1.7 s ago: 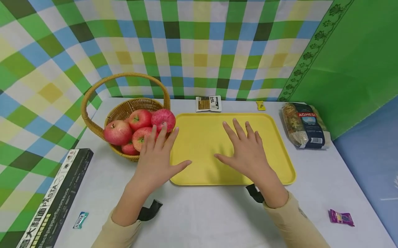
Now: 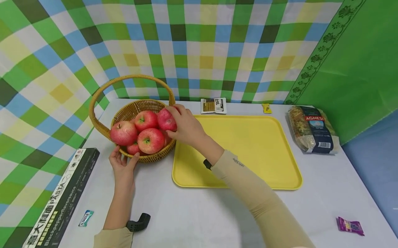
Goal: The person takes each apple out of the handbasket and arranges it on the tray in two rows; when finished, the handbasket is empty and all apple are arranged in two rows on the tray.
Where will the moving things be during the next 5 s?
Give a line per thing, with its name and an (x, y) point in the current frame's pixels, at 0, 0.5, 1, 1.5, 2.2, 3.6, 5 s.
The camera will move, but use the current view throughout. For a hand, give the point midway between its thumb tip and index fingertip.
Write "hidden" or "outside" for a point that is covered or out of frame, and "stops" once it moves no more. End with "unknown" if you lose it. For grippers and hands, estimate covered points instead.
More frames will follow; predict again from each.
dark pink-red apple: (167, 120) (185, 112) (191, 123) stops
red-yellow apple: (150, 141) (150, 141) (150, 141) (150, 141) (150, 141) (149, 141) (187, 124)
right hand: (169, 120) (187, 111) (193, 118) (192, 120) (196, 116) (148, 142) (190, 124)

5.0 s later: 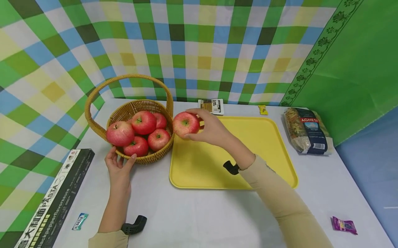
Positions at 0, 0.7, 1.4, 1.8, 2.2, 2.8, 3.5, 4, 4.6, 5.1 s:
red-yellow apple: (186, 125) (217, 127) stops
bright red apple: (144, 123) (144, 123) (144, 123) (144, 123) (144, 123) (144, 123) (143, 122) (143, 122) (147, 121) (165, 123)
right hand: (188, 124) (222, 124) (222, 123) (223, 123) (224, 119) (181, 115) (148, 119) (144, 119) (149, 119) (169, 121)

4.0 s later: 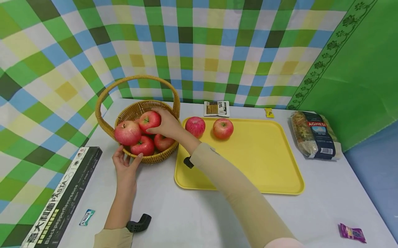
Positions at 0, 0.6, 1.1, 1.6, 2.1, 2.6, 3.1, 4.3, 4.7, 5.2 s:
bright red apple: (150, 122) (155, 121) (172, 123) (218, 121) (252, 122) (253, 130) stops
right hand: (151, 120) (156, 119) (176, 121) (223, 118) (257, 118) (259, 127) (257, 127) (230, 112) (185, 120) (145, 129)

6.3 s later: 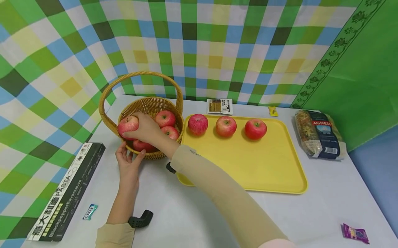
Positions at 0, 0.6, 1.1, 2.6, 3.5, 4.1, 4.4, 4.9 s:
large pale red apple: (129, 127) (143, 122) (168, 121) (283, 129) (282, 131) stops
right hand: (130, 124) (145, 119) (171, 118) (290, 126) (288, 129) (292, 124) (271, 119) (209, 122)

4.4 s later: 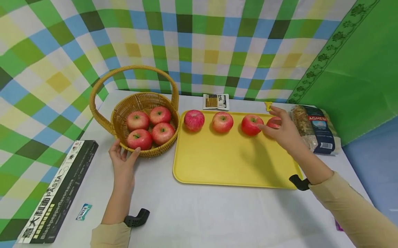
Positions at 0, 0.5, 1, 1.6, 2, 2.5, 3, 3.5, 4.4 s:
red apple: (163, 134) (163, 134) (163, 134) (163, 134) (161, 133) (160, 135) (160, 135) (167, 124) (194, 154)
right hand: (268, 115) (205, 118) (170, 122) (162, 125) (158, 125) (157, 133) (157, 132) (164, 122) (192, 154)

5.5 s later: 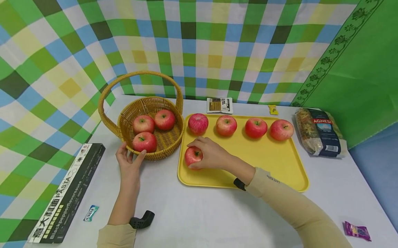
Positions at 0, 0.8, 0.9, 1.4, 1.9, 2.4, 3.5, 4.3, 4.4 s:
red apple with green stem: (144, 143) (144, 143) (144, 143) (144, 143) (143, 142) (142, 142) (172, 130) (232, 152) (232, 153)
right hand: (192, 158) (177, 142) (170, 141) (150, 137) (145, 138) (143, 139) (173, 129) (232, 151) (233, 153)

